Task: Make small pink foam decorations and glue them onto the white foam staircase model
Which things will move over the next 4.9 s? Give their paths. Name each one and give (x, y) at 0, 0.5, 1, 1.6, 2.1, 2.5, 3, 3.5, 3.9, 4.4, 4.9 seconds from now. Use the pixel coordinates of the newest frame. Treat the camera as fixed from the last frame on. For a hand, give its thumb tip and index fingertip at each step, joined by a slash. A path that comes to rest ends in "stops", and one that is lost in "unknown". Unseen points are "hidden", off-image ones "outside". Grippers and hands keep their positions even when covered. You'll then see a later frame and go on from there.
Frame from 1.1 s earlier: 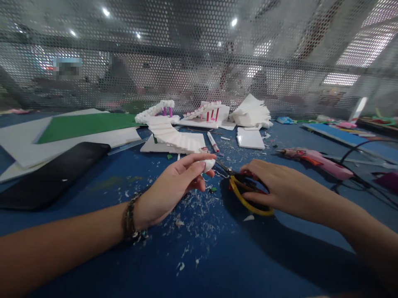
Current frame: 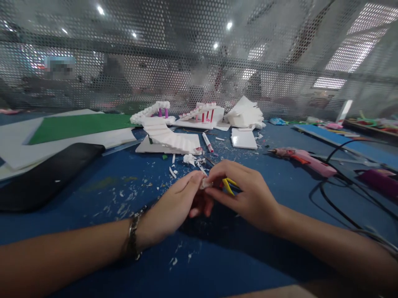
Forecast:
small rolled foam flower: (206, 183) (203, 182) (210, 176) (204, 146) (192, 148) (194, 148) (192, 148) (191, 148) (191, 150) (187, 164) (176, 164)
left hand: (202, 175)/(207, 194) (198, 175)/(202, 184) (203, 176)/(207, 187) (203, 192)/(211, 187) (208, 196)/(214, 194) (208, 197)/(215, 198) (206, 197)/(216, 201) (206, 194)/(213, 198) (206, 194)/(211, 197) (178, 154)/(187, 166) (173, 161)/(172, 169)
right hand: (202, 190)/(202, 187) (200, 188)/(194, 178) (207, 183)/(199, 172) (197, 150)/(197, 148) (188, 150)/(188, 149) (187, 148)/(188, 147) (186, 150)/(187, 147) (185, 151)/(183, 147) (184, 152)/(181, 146) (183, 169)/(181, 162) (171, 168)/(170, 160)

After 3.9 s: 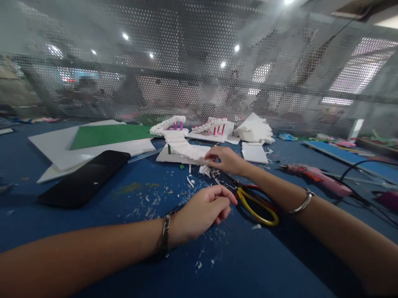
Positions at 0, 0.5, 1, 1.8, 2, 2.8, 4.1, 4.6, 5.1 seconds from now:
small rolled foam flower: (205, 161) (206, 175) (195, 174) (197, 175) (198, 177) (197, 183) stops
white marker with pink tip: (224, 156) (224, 156) (224, 156) (222, 145) (241, 154) (247, 190) (246, 189) (239, 190) (235, 185)
left hand: (222, 204)/(228, 207) (197, 165)/(205, 176) (192, 171)/(192, 178) (194, 170)/(192, 178) (195, 173)/(193, 181) (194, 175)/(194, 185) stops
right hand: (198, 163)/(195, 158) (203, 179)/(201, 173) (190, 178)/(190, 171) (215, 157)/(214, 154) (227, 157)/(227, 157) (240, 193)/(224, 185) (245, 192)/(237, 194) (233, 195)/(227, 196) (238, 195)/(221, 187)

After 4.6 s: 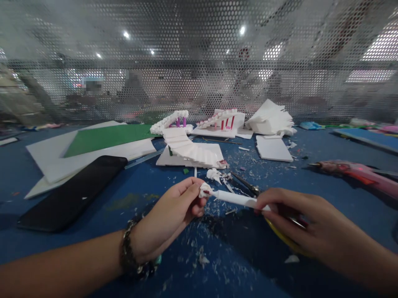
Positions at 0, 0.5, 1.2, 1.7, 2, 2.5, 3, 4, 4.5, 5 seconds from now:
white marker with pink tip: (264, 205) (258, 199) (251, 205) (249, 202) (250, 206) (248, 203) (260, 205) (262, 209) (262, 205) (264, 208)
right hand: (255, 211)/(247, 211) (264, 213)/(238, 200) (263, 221)/(233, 205) (268, 220)/(234, 204) (269, 221)/(233, 204) (269, 219)/(235, 205) (267, 215)/(246, 202) (269, 219)/(250, 211) (271, 215)/(254, 208) (271, 213)/(255, 212)

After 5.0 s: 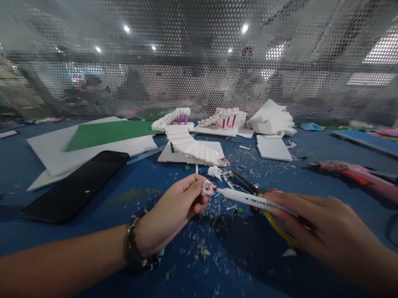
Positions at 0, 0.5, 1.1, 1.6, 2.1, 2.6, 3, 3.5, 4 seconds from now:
white marker with pink tip: (264, 204) (264, 203) (264, 202) (262, 206) (263, 206) (263, 207) (262, 203) (258, 196) (263, 204)
left hand: (201, 181)/(203, 193) (202, 182)/(203, 193) (202, 183)/(205, 193) (203, 184)/(205, 193) (202, 183)/(204, 195) (202, 185)/(204, 196) (203, 183)/(207, 192) (214, 193)/(216, 194) (200, 183)/(198, 207)
right hand: (271, 209)/(255, 209) (271, 209)/(254, 207) (269, 210)/(251, 203) (270, 214)/(250, 209) (266, 213)/(246, 206) (266, 211)/(247, 205) (264, 207)/(246, 201) (260, 201)/(257, 215) (267, 211)/(256, 220)

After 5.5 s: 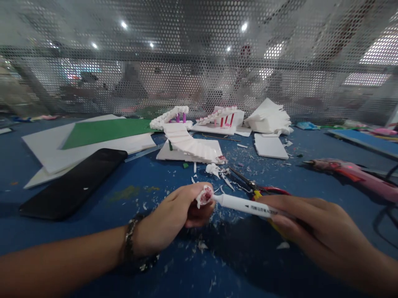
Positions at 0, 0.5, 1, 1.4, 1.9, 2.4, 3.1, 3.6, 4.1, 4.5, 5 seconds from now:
white marker with pink tip: (262, 210) (263, 208) (263, 208) (263, 201) (261, 204) (260, 215) (263, 206) (263, 206) (262, 209) (263, 209) (265, 205)
left hand: (205, 192)/(194, 207) (205, 196)/(195, 206) (204, 193)/(191, 205) (204, 194)/(191, 210) (207, 193)/(196, 209) (205, 190)/(191, 206) (205, 196)/(198, 211) (205, 193)/(198, 209) (202, 190)/(195, 206) (203, 185)/(194, 203) (201, 180)/(193, 201)
right hand: (263, 213)/(248, 217) (264, 213)/(252, 219) (264, 212)/(250, 213) (267, 210)/(250, 208) (265, 212)/(245, 206) (265, 216)/(243, 211) (267, 209)/(247, 205) (266, 213)/(247, 208) (267, 216)/(246, 212) (264, 212)/(250, 210) (267, 208)/(253, 204)

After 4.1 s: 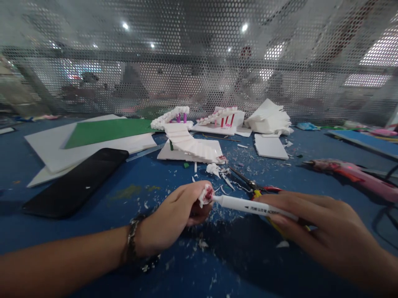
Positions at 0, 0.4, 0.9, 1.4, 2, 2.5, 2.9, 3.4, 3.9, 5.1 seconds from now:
white marker with pink tip: (262, 209) (263, 208) (265, 204) (266, 206) (268, 200) (268, 198) (267, 203) (267, 197) (266, 207) (263, 207)
left hand: (203, 190)/(196, 205) (204, 184)/(195, 202) (202, 180)/(194, 200) (201, 182)/(194, 203) (202, 183)/(196, 204) (203, 183)/(195, 205) (204, 184)/(194, 206) (206, 189)/(194, 209) (203, 186)/(194, 205) (206, 182)/(192, 209)
right hand: (267, 215)/(246, 211) (264, 211)/(250, 209) (268, 208)/(253, 203) (269, 209)/(256, 206) (271, 207)/(256, 203) (269, 205)/(255, 200) (269, 206)/(254, 202) (270, 207)/(255, 201) (267, 213)/(253, 209) (266, 211)/(249, 205)

